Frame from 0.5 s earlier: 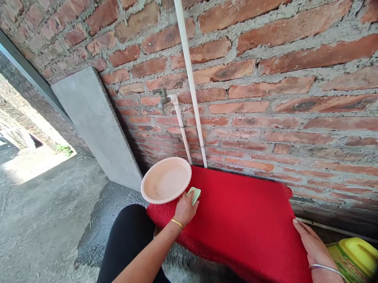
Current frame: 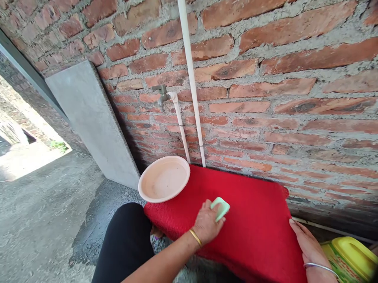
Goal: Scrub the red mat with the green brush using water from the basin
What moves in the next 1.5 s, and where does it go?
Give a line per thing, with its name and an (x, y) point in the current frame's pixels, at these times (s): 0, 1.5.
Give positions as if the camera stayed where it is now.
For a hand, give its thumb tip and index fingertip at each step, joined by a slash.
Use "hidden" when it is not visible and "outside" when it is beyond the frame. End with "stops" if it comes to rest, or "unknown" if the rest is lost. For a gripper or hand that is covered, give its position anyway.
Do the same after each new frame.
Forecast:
green scrub brush: (220, 208) (202, 192)
left hand: (222, 222)/(219, 206) (205, 200)/(203, 189)

